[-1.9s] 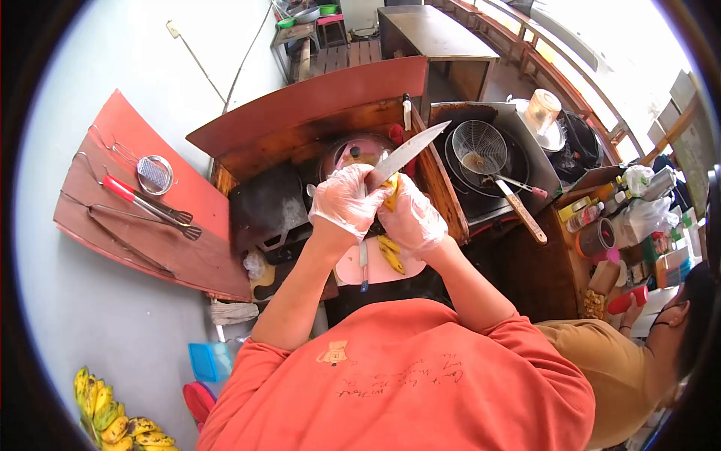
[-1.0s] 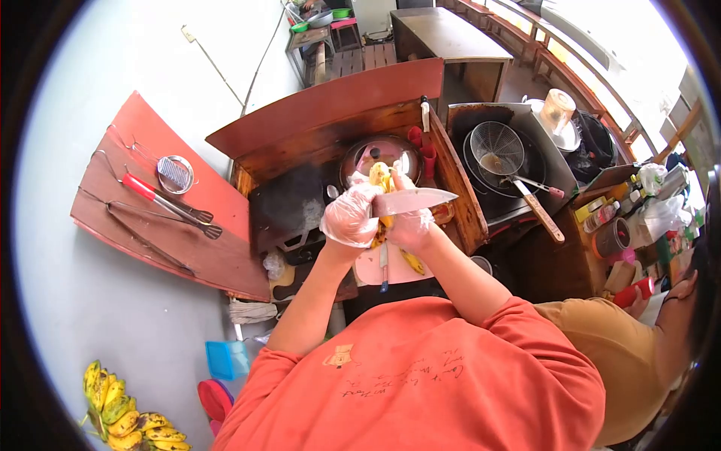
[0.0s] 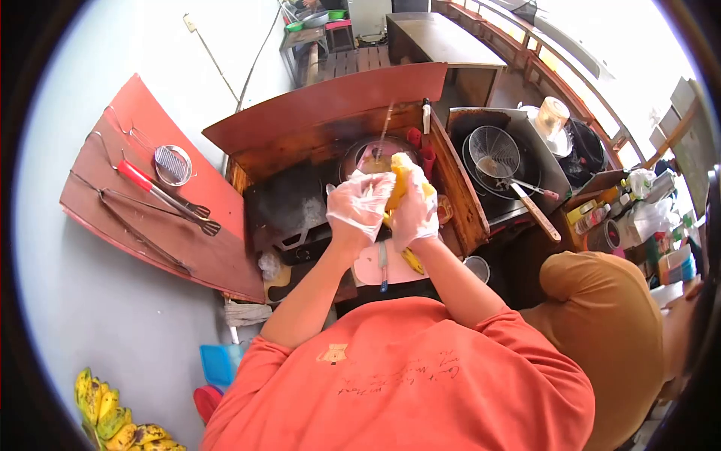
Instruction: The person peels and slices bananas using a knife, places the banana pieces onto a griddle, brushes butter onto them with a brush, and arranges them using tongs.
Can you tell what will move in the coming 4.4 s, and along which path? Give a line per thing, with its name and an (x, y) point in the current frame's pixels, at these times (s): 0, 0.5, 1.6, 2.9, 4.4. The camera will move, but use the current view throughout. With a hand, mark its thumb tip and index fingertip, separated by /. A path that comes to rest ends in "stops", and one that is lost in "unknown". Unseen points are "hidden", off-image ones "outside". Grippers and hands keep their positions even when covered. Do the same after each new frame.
large white-handled knife: (382, 138) (391, 138) (429, 183) (366, 149) (425, 212)
small yellow banana: (399, 180) (412, 183) (412, 174) (399, 188) (405, 225)
left hand: (387, 183)/(384, 182) (407, 180)/(404, 184) (414, 200)/(402, 188) (383, 198)/(385, 205) (397, 227)/(390, 220)
right hand: (401, 176)/(399, 164) (412, 182)/(413, 167) (419, 172)/(412, 170) (401, 182)/(389, 178) (413, 198)/(392, 199)

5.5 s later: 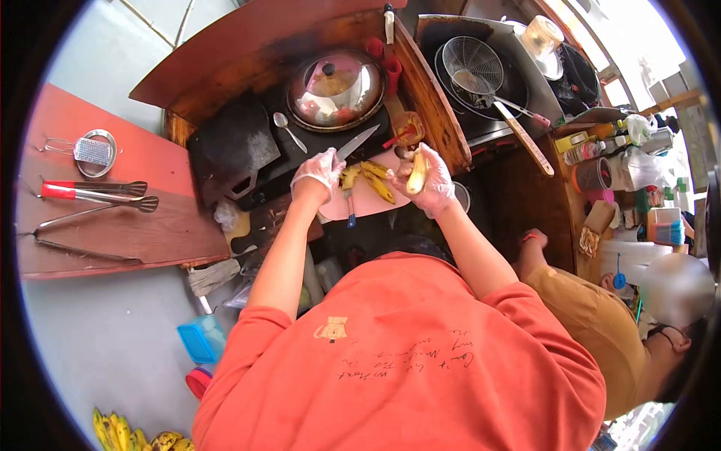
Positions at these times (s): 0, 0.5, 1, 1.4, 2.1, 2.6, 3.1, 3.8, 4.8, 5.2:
large white-handled knife: (351, 145) (403, 175) (399, 173) (389, 193) (369, 191) (358, 140) (351, 124) (393, 185) (394, 162) (384, 136)
small yellow banana: (417, 174) (395, 143) (374, 132) (360, 141) (341, 153) (342, 194) (378, 171) (370, 163) (379, 191) (378, 186)
left hand: (342, 165)/(333, 157) (382, 210)/(376, 175) (382, 217)/(370, 168) (365, 225)/(355, 172) (339, 227)/(334, 183) (329, 187)/(325, 149) (326, 167)/(325, 126) (357, 212)/(363, 168) (359, 195)/(359, 155) (352, 176)/(351, 137)
right hand: (424, 145)/(414, 156) (406, 100)/(384, 130) (384, 80)/(347, 120) (373, 79)/(319, 118) (352, 102)/(309, 139) (342, 121)/(312, 157) (390, 126)/(362, 150) (366, 122)/(356, 137) (374, 130)/(353, 158) (381, 125)/(351, 152)

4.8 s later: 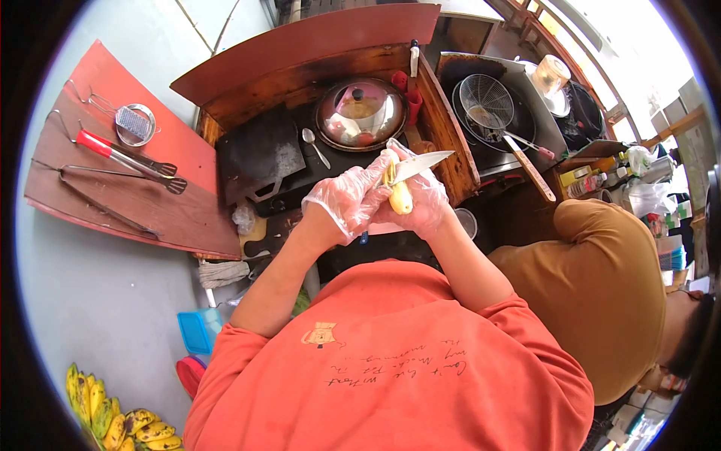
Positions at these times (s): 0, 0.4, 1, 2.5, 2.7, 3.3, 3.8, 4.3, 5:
large white-handled knife: (415, 166) (408, 145) (441, 197) (441, 164) (451, 191) (458, 186) (455, 165) (397, 124) (358, 200)
small yellow banana: (399, 192) (399, 187) (427, 167) (430, 172) (430, 168) (434, 164) (435, 158) (424, 176) (388, 202)
left hand: (383, 190)/(386, 158) (379, 174)/(381, 143) (412, 217)/(418, 184) (410, 188)/(419, 161) (416, 208)/(423, 181) (424, 210)/(424, 177) (423, 195)/(426, 166) (377, 149)/(384, 138) (360, 197)/(361, 197)
right hand: (399, 141)/(381, 160) (405, 138)/(379, 155) (440, 133)/(426, 158) (444, 135)/(431, 146) (446, 136)/(428, 150) (455, 139)/(432, 155) (454, 137)/(436, 151) (437, 145)/(421, 160) (393, 180)/(382, 194)

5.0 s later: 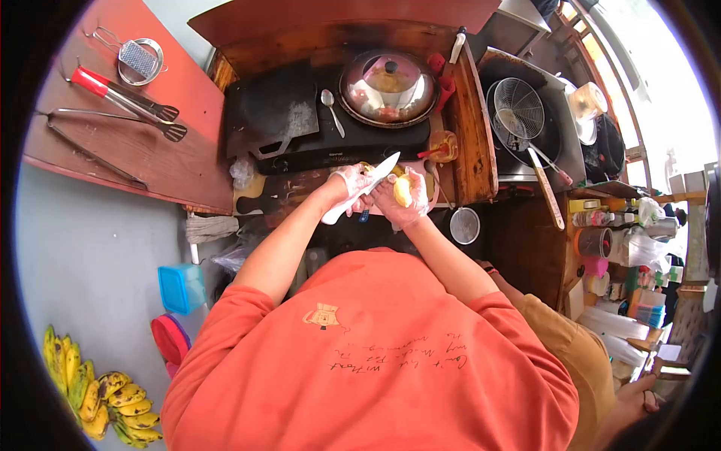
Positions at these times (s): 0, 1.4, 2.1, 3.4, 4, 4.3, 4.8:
large white-handled knife: (371, 180) (361, 191) (339, 187) (394, 143) (402, 125) (406, 111) (406, 156)
small yellow banana: (402, 191) (403, 183) (388, 177) (386, 123) (388, 140) (401, 144) (428, 171)
left hand: (373, 178)/(374, 177) (355, 198)/(351, 187) (342, 196)/(348, 196) (367, 158)/(380, 132) (374, 143)/(383, 115) (383, 132)/(390, 106) (395, 158)/(400, 146)
right hand: (412, 168)/(398, 181) (408, 164)/(381, 169) (401, 149)/(381, 159) (401, 109)/(380, 115) (403, 118)/(384, 124) (415, 124)/(397, 133) (439, 148)/(418, 158)

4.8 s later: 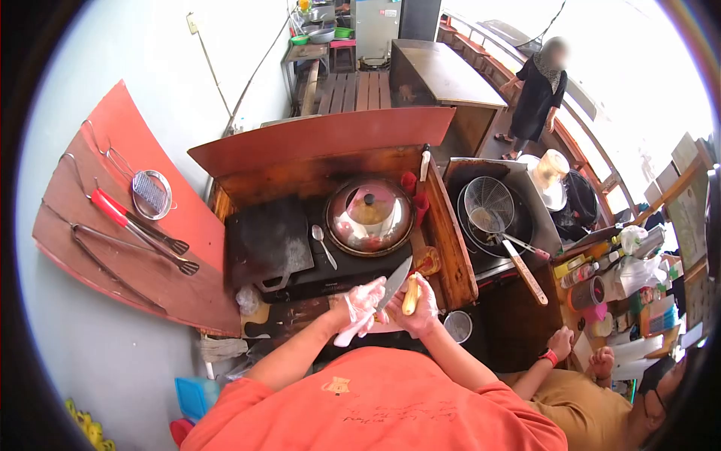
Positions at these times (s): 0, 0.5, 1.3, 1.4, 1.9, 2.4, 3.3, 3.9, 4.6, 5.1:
large white-handled knife: (391, 288) (364, 287) (351, 279) (352, 277) (357, 277) (379, 276) (381, 283) (374, 283) (372, 289) (364, 281)
small yellow banana: (411, 295) (406, 298) (389, 282) (386, 282) (387, 297) (397, 292) (399, 295) (396, 294) (399, 290) (380, 292)
left hand: (381, 292)/(385, 279) (360, 298)/(354, 277) (354, 291)/(349, 300) (354, 294)/(350, 300) (363, 299)/(364, 288) (386, 304)/(382, 285) (399, 311)/(393, 287) (390, 303)/(390, 286) (384, 305)/(388, 297) (381, 309)/(369, 296)
right hand: (418, 274)/(402, 286) (413, 281)/(395, 289) (404, 264)/(384, 267) (402, 264)/(383, 267) (394, 275)/(384, 280) (410, 270)/(397, 279) (408, 283)/(399, 282) (415, 280)/(390, 284) (410, 280)/(404, 273) (380, 289)/(374, 292)

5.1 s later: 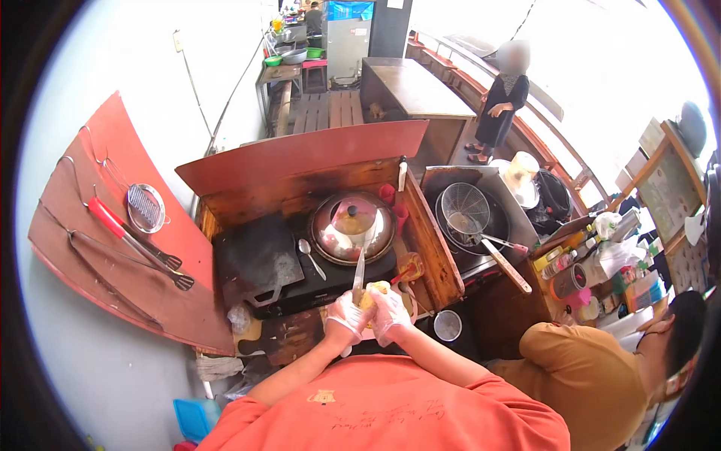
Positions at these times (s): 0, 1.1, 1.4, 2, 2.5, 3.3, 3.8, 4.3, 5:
large white-handled knife: (358, 282) (365, 275) (381, 247) (392, 241) (401, 255) (371, 287) (307, 337) stops
small yellow banana: (373, 293) (385, 288) (393, 259) (395, 255) (406, 254) (379, 280) (316, 334) stops
left hand: (378, 306)/(364, 296) (359, 304)/(356, 289) (370, 291)/(368, 254) (379, 288)/(380, 260) (382, 303)/(388, 265) (361, 326)/(362, 299) (310, 368)/(302, 345) stops
right hand: (373, 290)/(367, 294) (392, 267)/(383, 269) (419, 230)/(391, 243) (418, 228)/(395, 227) (435, 228)/(402, 236) (396, 256)/(375, 265) (320, 316)/(317, 328) (311, 326)/(318, 336) (310, 326)/(318, 335)

